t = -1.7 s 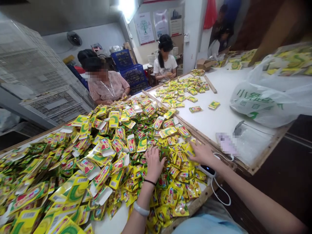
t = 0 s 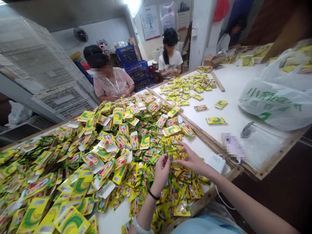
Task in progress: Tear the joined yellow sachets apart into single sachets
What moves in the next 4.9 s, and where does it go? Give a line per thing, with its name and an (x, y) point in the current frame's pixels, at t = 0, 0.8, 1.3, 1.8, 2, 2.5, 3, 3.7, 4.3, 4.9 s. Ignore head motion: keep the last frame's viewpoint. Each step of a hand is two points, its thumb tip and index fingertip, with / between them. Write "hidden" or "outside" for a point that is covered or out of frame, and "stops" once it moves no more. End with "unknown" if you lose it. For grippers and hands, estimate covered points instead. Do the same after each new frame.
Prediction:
yellow snack box: hidden (157, 151) (161, 167) (161, 180) (165, 184) (172, 190) (196, 129) (199, 111) stops
yellow snack box: (187, 131) (187, 131) (187, 131) (187, 131) (187, 131) (187, 131) (187, 131) (187, 131) (187, 131) (173, 150)
small stack of yellow and green sachets: (176, 155) (168, 158) (164, 151) (162, 156) (163, 166) (171, 175) hidden hidden hidden hidden
small stack of yellow and green sachets: hidden hidden hidden hidden hidden hidden hidden (173, 149) (202, 145) (203, 146)
left hand: (172, 158)/(174, 158) (156, 153)/(159, 142) (167, 170)/(166, 163) (170, 188)/(168, 183) (175, 190)/(172, 187) (183, 197)/(179, 183) (166, 165)/(165, 150) (161, 157)/(158, 154) (186, 133)/(184, 133) unknown
right hand: (177, 159)/(176, 147) (169, 163)/(163, 156) (167, 154)/(165, 146) (167, 162)/(162, 156) (170, 169)/(164, 165) (178, 176)/(175, 175) (195, 142)/(195, 135) (182, 148)/(183, 149) (203, 148)/(199, 146) (205, 147)/(202, 145)

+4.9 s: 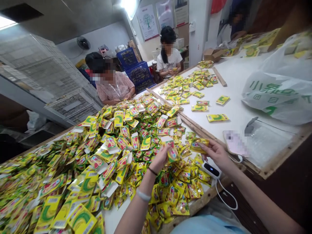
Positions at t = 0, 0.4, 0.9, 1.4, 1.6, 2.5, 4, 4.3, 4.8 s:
yellow snack box: (169, 150) (149, 175) (161, 185) (185, 143) (203, 106) (199, 106) stops
yellow snack box: hidden hidden hidden hidden hidden hidden hidden (143, 180) (153, 184)
small stack of yellow and green sachets: (199, 145) (154, 154) (162, 175) hidden hidden hidden hidden hidden hidden
small stack of yellow and green sachets: hidden hidden hidden hidden hidden (156, 166) (165, 158) (147, 165) (159, 175)
right hand: (201, 146)/(199, 144) (158, 159)/(156, 152) (166, 181)/(162, 181) (191, 146)/(189, 146) (187, 135)/(187, 130) (161, 167)/(158, 155) (165, 163)/(164, 156) (154, 167)/(147, 164) (165, 180)/(157, 178)

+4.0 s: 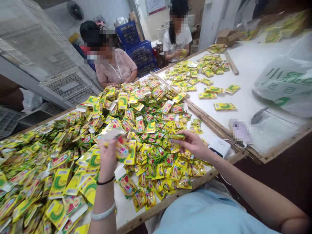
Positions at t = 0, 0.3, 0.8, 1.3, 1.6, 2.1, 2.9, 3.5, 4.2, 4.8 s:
yellow snack box: hidden (159, 155) (167, 160) (180, 184) (204, 153) (247, 98) stops
yellow snack box: hidden (130, 152) (130, 152) (130, 152) (130, 152) (130, 152) (130, 152) (144, 152) (170, 169) (173, 112)
small stack of yellow and green sachets: (176, 138) (160, 143) (169, 154) hidden hidden hidden hidden hidden hidden hidden
small stack of yellow and green sachets: hidden hidden hidden hidden hidden (173, 142) (166, 159) (165, 139) (168, 161) hidden
right hand: (176, 142)/(174, 137) (166, 145)/(160, 142) (175, 158)/(167, 156) (182, 176)/(182, 179) (203, 117)/(203, 110) (174, 143)/(176, 145) (170, 162)/(167, 159) (167, 147)/(167, 141) (175, 164)/(175, 167) (183, 125)/(182, 115)

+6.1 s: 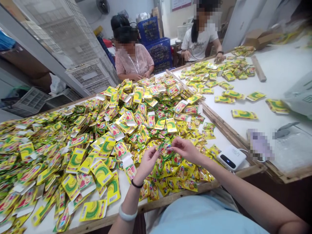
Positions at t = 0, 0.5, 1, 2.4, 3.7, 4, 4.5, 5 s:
yellow snack box: (160, 124) (161, 136) (163, 153) (211, 105) (242, 107) (250, 108) stops
small stack of yellow and green sachets: (165, 149) (189, 141) (171, 163) hidden hidden hidden hidden hidden
small stack of yellow and green sachets: hidden hidden hidden hidden hidden hidden (165, 143) (177, 142)
left hand: (161, 151)/(164, 152) (161, 126)/(162, 124) (166, 150)/(169, 140) (172, 158)/(170, 143) (155, 148)/(149, 142) (151, 146)/(151, 146) (158, 146)/(160, 146) unknown
right hand: (171, 150)/(173, 146) (189, 144)/(186, 142) (175, 168)/(169, 161) (215, 109)/(214, 106) (217, 98)/(223, 86) (180, 142)/(175, 141) (173, 142)/(171, 145) (176, 147)/(176, 147)

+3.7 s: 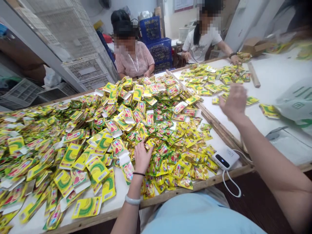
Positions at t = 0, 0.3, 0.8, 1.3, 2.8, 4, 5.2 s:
yellow snack box: (238, 109) (245, 110) stops
yellow snack box: hidden hidden hidden hidden (174, 169) (216, 107) (216, 107)
yellow snack box: hidden (118, 146) (118, 146) (118, 146) (118, 146) (118, 146) (158, 159)
small stack of yellow and green sachets: hidden hidden (163, 141) (174, 140) hidden hidden hidden
small stack of yellow and green sachets: hidden hidden hidden hidden hidden (165, 150) (162, 144)
left hand: (152, 146)/(147, 140) (148, 144)/(148, 143) (156, 144)/(157, 143) unknown
right hand: (215, 99)/(221, 88) (177, 140)/(172, 140) (171, 140)/(169, 142) (174, 145)/(173, 145) (181, 169)/(179, 174) (170, 149)/(168, 147) (165, 148)/(161, 145)

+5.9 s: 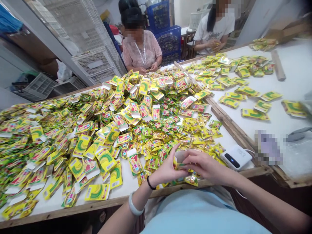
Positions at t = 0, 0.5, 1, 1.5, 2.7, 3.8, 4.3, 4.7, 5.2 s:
yellow snack box: (181, 161) (252, 100) stops
yellow snack box: (135, 164) (135, 164) (135, 164) (135, 164) (140, 165) (166, 159) (198, 171) stops
small stack of yellow and green sachets: hidden hidden (183, 143) (170, 141) (177, 139) (172, 155) hidden hidden hidden
left hand: (189, 172)/(184, 147) (170, 135)/(166, 137) (169, 137)/(166, 139) (163, 139)/(161, 138) (144, 158)/(134, 154) (177, 168)/(173, 148) (169, 150)/(169, 133) (151, 137)/(154, 130) (156, 136)/(155, 136)
right hand: (189, 164)/(186, 167) (182, 142)/(188, 143) (185, 139)/(186, 138) (179, 137)/(175, 129) (178, 143)/(177, 140) (176, 162)/(170, 160) (207, 138)/(203, 139) (196, 146)/(195, 138) (183, 138)/(181, 140)

